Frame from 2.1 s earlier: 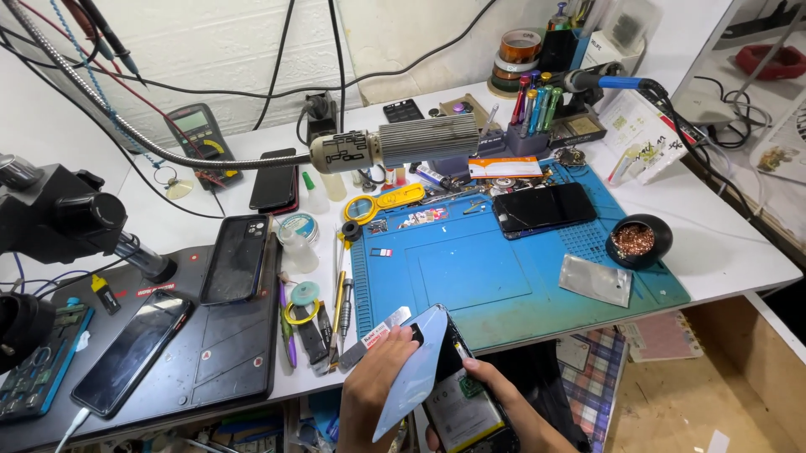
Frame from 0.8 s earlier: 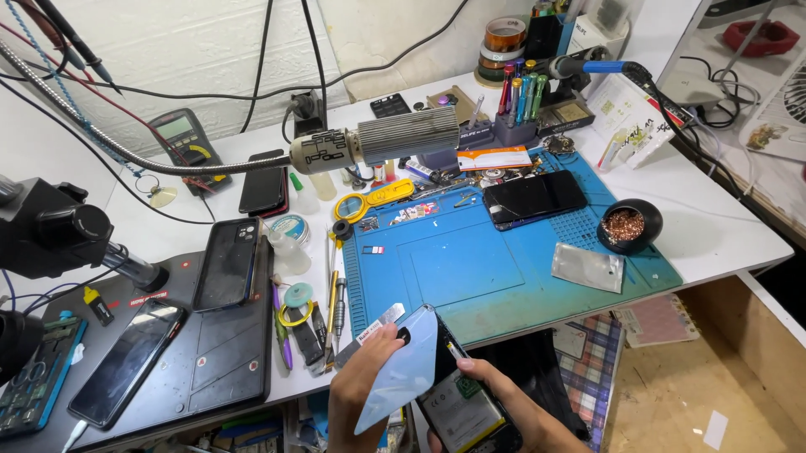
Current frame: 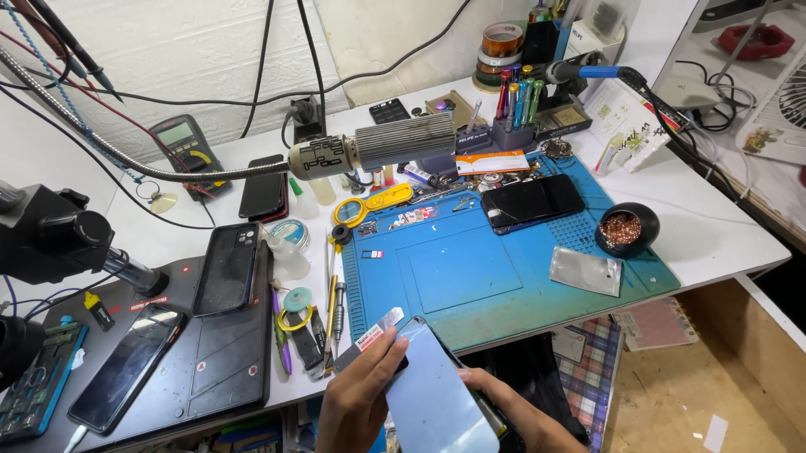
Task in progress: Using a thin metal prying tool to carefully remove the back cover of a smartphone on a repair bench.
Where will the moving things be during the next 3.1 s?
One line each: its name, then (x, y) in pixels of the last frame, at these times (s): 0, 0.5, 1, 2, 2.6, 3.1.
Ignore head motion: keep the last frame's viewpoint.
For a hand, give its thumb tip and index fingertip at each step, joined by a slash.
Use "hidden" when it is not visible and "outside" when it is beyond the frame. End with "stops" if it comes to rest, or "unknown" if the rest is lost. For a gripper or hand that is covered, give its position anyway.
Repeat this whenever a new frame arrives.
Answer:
light blue phone back cover: (435, 393) (428, 374) (459, 403) (447, 407) (398, 391) (416, 390)
black smartphone body with exposed battery: (463, 403) (467, 414) (479, 421) (476, 416) (452, 402) (458, 404)
left hand: (393, 371)/(400, 338) (395, 383)/(411, 349) (400, 374)/(399, 341) (418, 372)/(428, 330) (423, 357)/(422, 330) (430, 374)/(413, 322)
right hand: (477, 429)/(454, 372) (461, 363)/(422, 412) (466, 372)/(445, 391) (458, 368)/(437, 400) (457, 366)/(422, 388) (459, 357)/(437, 399)

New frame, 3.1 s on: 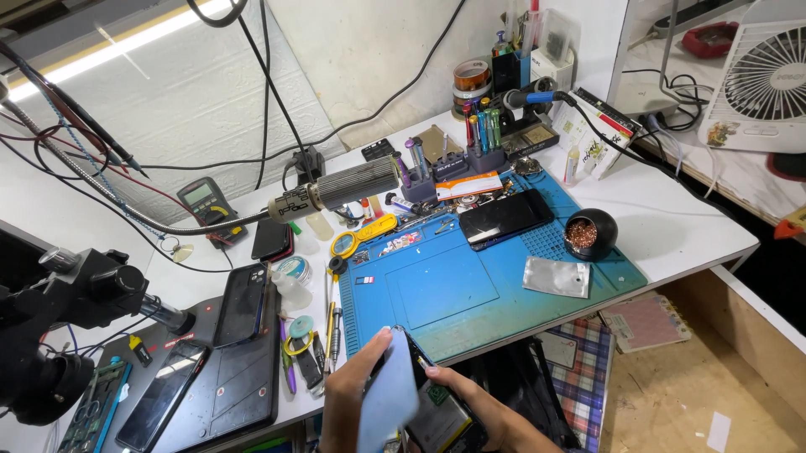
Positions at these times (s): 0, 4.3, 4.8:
light blue phone back cover: (389, 393) (451, 399) (441, 391)
left hand: (404, 379)/(383, 332) (371, 382)/(389, 370) (383, 415)/(403, 359)

